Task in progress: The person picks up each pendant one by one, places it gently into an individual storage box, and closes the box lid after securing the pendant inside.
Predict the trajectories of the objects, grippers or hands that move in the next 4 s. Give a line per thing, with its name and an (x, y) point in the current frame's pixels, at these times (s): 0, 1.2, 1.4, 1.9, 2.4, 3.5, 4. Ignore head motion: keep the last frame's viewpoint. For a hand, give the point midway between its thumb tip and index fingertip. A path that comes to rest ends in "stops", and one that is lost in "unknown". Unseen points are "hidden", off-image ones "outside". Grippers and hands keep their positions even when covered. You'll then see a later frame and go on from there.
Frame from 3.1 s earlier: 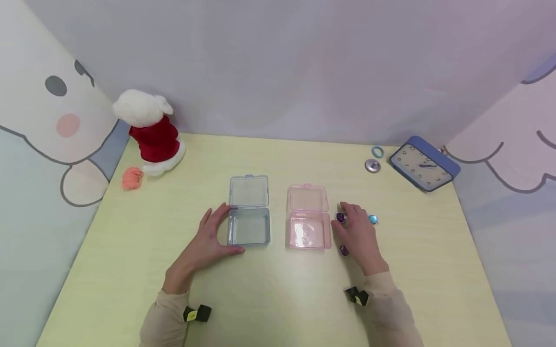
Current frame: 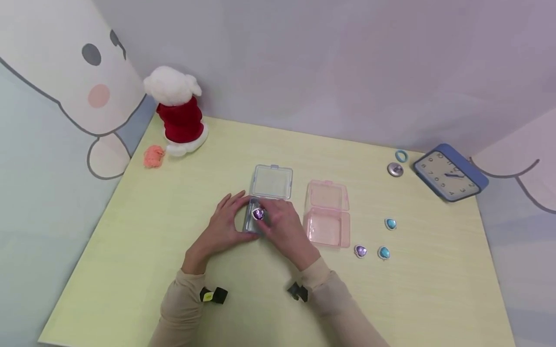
right hand: (256, 212) (253, 213) (255, 212) (292, 211) (332, 220) (376, 249) (368, 254)

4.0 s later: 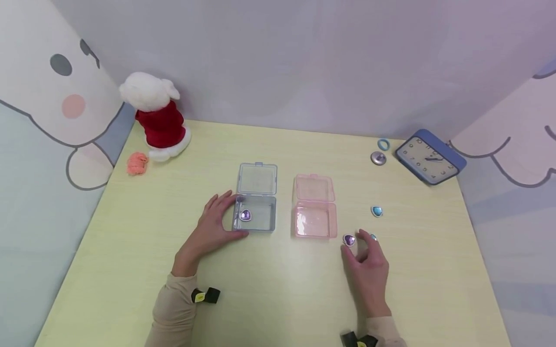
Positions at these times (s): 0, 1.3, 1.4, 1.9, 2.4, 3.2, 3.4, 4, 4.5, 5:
purple heart pendant: (349, 240) (347, 221) (346, 220) (346, 209) (325, 203) (278, 204) (268, 205) (258, 207) stops
right hand: (354, 243) (353, 222) (352, 219) (351, 209) (330, 203) (279, 206) (268, 207) (257, 208) stops

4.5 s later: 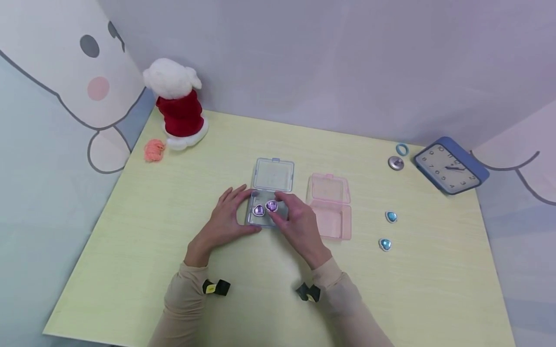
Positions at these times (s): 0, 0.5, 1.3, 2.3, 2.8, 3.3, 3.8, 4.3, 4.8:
purple heart pendant: (272, 205) (271, 207) (272, 208) (278, 217) stops
right hand: (271, 206) (270, 206) (270, 206) (296, 203) (358, 207) (376, 221) (383, 227) (385, 227) (388, 228)

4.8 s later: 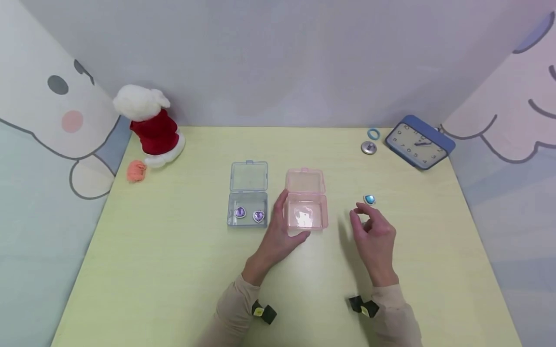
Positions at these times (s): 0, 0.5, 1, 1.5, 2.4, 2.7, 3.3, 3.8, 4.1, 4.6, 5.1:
blue heart pendant: (365, 228) (365, 228) (365, 228) (366, 226) (350, 211) (343, 205) (328, 199) (304, 200) (298, 204) (295, 206) (294, 206)
right hand: (358, 212) (383, 216) (374, 229) (371, 225) (354, 209) (346, 201) (332, 196) (306, 200) (297, 204) stops

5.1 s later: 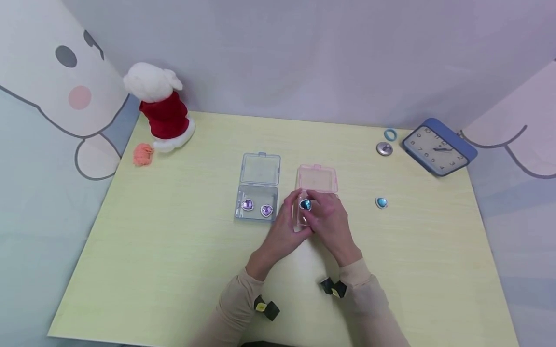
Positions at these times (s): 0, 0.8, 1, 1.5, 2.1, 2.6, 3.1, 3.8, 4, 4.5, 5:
blue heart pendant: (381, 202) (381, 202) (381, 202) (381, 202) (381, 202) (381, 202) (381, 202) (376, 203) (369, 203) (354, 203) (346, 202)
right hand: (305, 204) (304, 206) (304, 207) (305, 207) (334, 199) (384, 199) (387, 202) (381, 201) (374, 200) (359, 202) (351, 202)

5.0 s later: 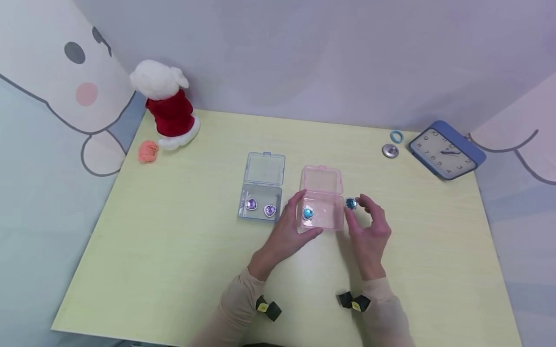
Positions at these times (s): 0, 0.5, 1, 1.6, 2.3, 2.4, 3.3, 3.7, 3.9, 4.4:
blue heart pendant: (351, 203) (335, 206) (327, 207) (323, 209) stops
right hand: (356, 204) (339, 207) (329, 208) (324, 210) (326, 210) (327, 208) (350, 181) (355, 183) (356, 189) (343, 209)

